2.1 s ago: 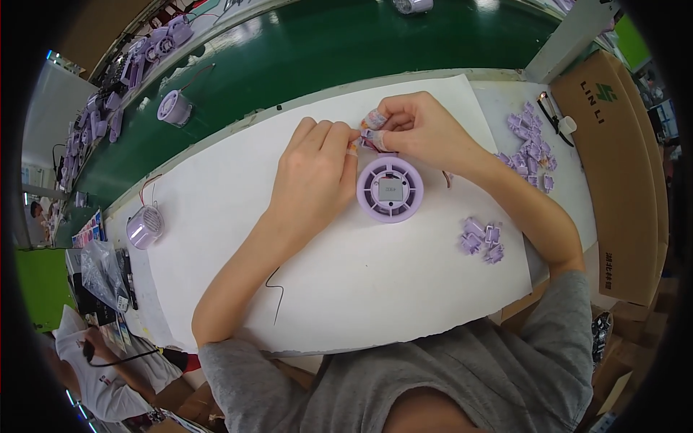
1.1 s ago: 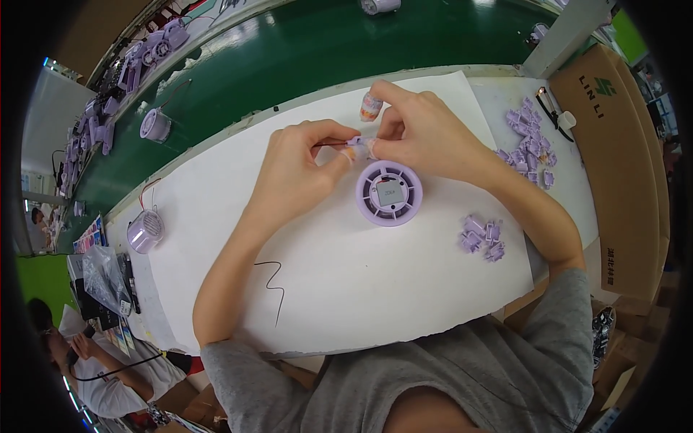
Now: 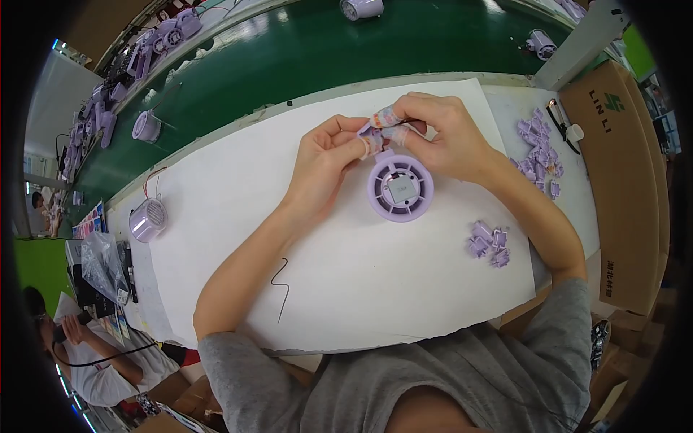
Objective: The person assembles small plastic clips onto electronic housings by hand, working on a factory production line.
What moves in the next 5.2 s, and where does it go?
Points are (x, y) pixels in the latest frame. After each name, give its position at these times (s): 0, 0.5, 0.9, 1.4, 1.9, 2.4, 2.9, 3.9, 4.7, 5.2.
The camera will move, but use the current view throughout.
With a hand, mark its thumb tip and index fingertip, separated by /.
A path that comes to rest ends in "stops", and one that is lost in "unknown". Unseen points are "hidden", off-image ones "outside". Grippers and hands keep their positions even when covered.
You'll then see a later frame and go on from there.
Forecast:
purple round fan housing with wires: (400, 187) (389, 185) (384, 192) (377, 188) (384, 183) (382, 173) (370, 170) (221, 85) (114, 153) (114, 153)
small purple plastic clip: (370, 132) (366, 127) (365, 128) (376, 130) (386, 125) (389, 127) (382, 121) hidden hidden hidden
purple round fan housing with wires and raised tab: (362, 8) (362, 8) (362, 8) (362, 8) (362, 8) (362, 8) (362, 8) (362, 8) (218, 40) (184, 209)
purple round fan housing with wires: hidden hidden hidden outside outside outside outside outside (263, 0) (270, 1)
left hand: (367, 139)/(371, 125) (362, 130)/(370, 120) (361, 133)/(372, 127) (344, 136)/(332, 98) (387, 212)/(379, 149) (363, 185)/(380, 140) (368, 190)/(374, 108) (236, 102)/(220, 68) (236, 63)/(234, 31) (228, 235)/(195, 152)
right hand: (395, 132)/(391, 121) (390, 122)/(376, 107) (390, 118)/(380, 110) (385, 111)/(376, 114) (404, 127)/(386, 122) (413, 131)/(394, 116) (394, 132)/(384, 121) (409, 59)/(398, 41) (267, 20)/(260, 2) (277, 11)/outside

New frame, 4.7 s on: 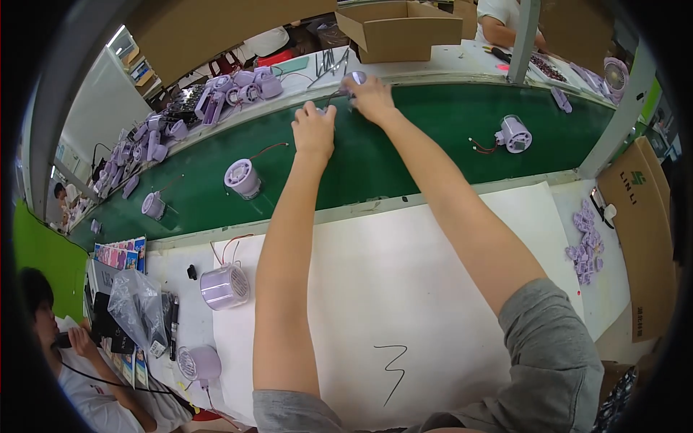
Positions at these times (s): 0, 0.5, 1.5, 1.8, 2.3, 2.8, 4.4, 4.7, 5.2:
purple round fan housing with wires and raised tab: (317, 114) (341, 295) (311, 351) stops
purple round fan housing with wires: (355, 82) (360, 85) (411, 249) (429, 257) stops
purple round fan housing with wires: (199, 363) (199, 363) (196, 348) (449, 366) (632, 138) hidden hidden hidden hidden
purple round fan housing with wires: (514, 134) (514, 134) (514, 134) (514, 134) (514, 134) (514, 134) (514, 134) (357, 150) (413, 128)
left hand: (324, 142)/(326, 108) (345, 321)/(328, 233) (202, 348)/(171, 326) (464, 360)/(476, 271) (637, 118)/(626, 127) (553, 164)/(527, 136) (325, 167)/(322, 161) (309, 167)/(303, 162) (415, 95)/(422, 105)
right hand: (351, 103)/(347, 83) (362, 95)/(360, 73) (421, 277)/(415, 231) (534, 283)/(503, 221) (640, 188)/(630, 206) unknown

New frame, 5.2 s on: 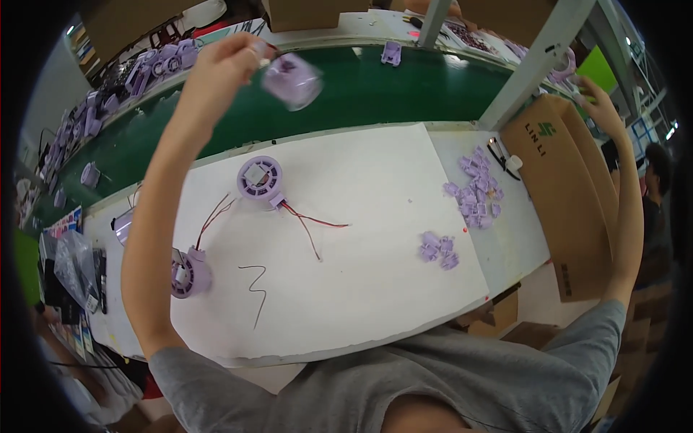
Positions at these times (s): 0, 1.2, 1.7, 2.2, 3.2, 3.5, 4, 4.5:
purple round fan housing with wires: (291, 81) (405, 223) stops
small purple plastic clip: hidden hidden (429, 244) (417, 175) (388, 168) (403, 178) (409, 187) (428, 195)
left hand: (259, 48)/(270, 56) (353, 195)/(382, 175) (350, 203)/(363, 185) (369, 194)/(378, 186) (380, 180)/(373, 147) (357, 185)/(364, 148) (370, 198)/(385, 187) (366, 201)/(370, 195)
right hand: (580, 96)/(577, 78) (411, 211)/(418, 204) (433, 247)/(424, 233) (421, 166)/(406, 161) (393, 172)/(384, 159) (406, 185)/(397, 181) (414, 190)/(408, 184) (425, 193)/(413, 188)

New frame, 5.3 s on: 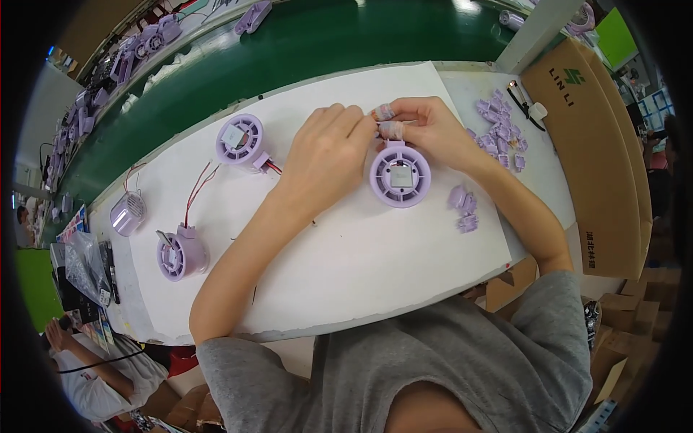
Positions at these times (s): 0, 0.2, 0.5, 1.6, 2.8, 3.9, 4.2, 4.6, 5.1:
purple round fan housing with wires: (400, 175) (397, 179) (398, 174) (393, 183) (390, 173) (379, 178) (388, 178) stops
small purple plastic clip: (384, 127) (380, 130) (381, 126) (369, 140) (373, 130) (365, 133) (379, 137) (389, 132) (389, 136)
left hand: (362, 136)/(367, 129) (360, 139)/(362, 134) (359, 130)/(367, 119) (358, 140)/(363, 129) (357, 130)/(364, 120) (360, 132)/(339, 98) (398, 220)/(365, 157) (376, 204)/(375, 150) (374, 200)/(370, 151)
right hand: (382, 129)/(371, 119) (386, 126)/(374, 114) (392, 123)/(382, 112) (390, 136)/(380, 114) (390, 133)/(387, 111) (382, 126)/(371, 121) (399, 137)/(380, 126) (411, 134)/(393, 120) (409, 141)/(391, 122)

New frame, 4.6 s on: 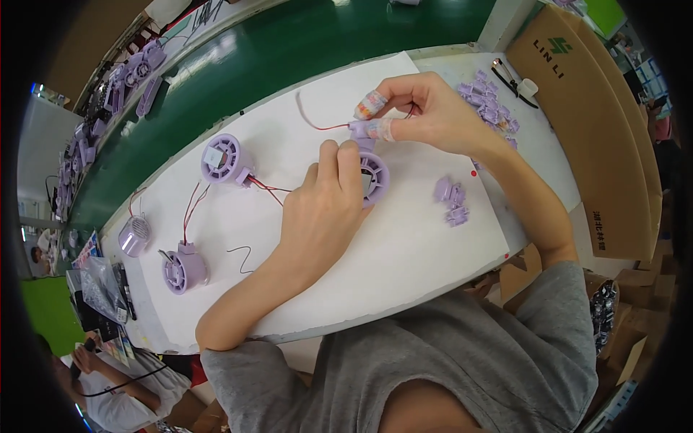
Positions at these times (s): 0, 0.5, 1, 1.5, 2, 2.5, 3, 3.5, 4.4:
purple round fan housing with wires: (361, 179) (362, 181) (355, 177) (352, 168) (351, 163) (359, 165) (377, 169) (371, 173) (372, 174)
small purple plastic clip: (361, 130) (360, 135) (360, 128) (362, 118) (364, 109) (361, 119) (391, 133) (378, 130) (390, 138)
left hand: (360, 203)/(349, 151) (358, 199)/(344, 152) (368, 195)/(345, 144) (371, 188)/(343, 139) (368, 178)/(344, 127) (370, 180)/(350, 132) (372, 188)/(375, 140) (367, 190)/(361, 140) (377, 188)/(376, 146)
right hand: (382, 130)/(364, 117) (380, 137)/(361, 120) (381, 132)/(363, 108) (381, 129)/(363, 104) (377, 110)/(373, 95) (379, 121)/(363, 107) (414, 135)/(391, 116) (400, 136)/(381, 119) (402, 149)/(391, 126)

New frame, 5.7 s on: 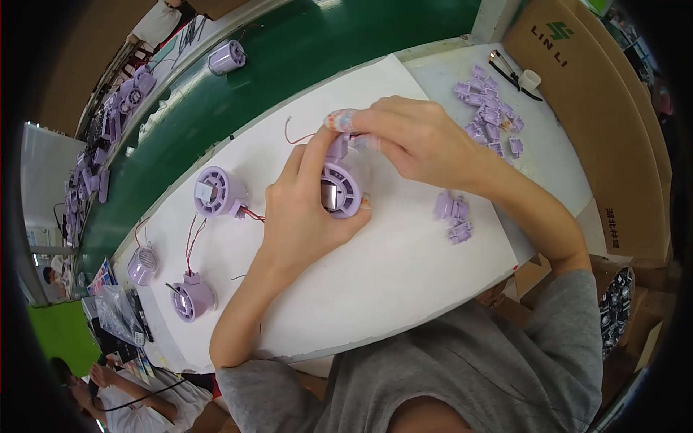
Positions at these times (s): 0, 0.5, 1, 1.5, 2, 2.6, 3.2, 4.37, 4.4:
purple round fan housing with wires: (338, 187) (310, 173) (163, 146) (149, 158) stops
small purple plastic clip: (339, 144) (321, 133) hidden hidden hidden hidden hidden hidden hidden
purple round fan housing with wires: (226, 57) (226, 57) (226, 57) (193, 68) (342, 186) (354, 206) (364, 212) (369, 202) (369, 202)
small purple plastic clip: hidden hidden hidden (398, 175) (399, 137) (397, 127) (423, 32) (350, 151) (347, 153)
left hand: (356, 199)/(337, 125) (341, 208)/(328, 126) (171, 151)/(168, 124) (200, 97)/(203, 61) (365, 221)/(335, 155) (328, 155)/(352, 143) (331, 170)/(340, 159) (333, 165)/(331, 153) (332, 164)/(331, 152)
right hand: (374, 139)/(344, 124) (402, 76)/(386, 64) (448, 164)/(420, 153) (410, 178)/(392, 167) (414, 140)/(392, 131) (409, 129)/(389, 118) (441, 48)/(432, 9) (356, 155)/(341, 132) (356, 154)/(341, 131)

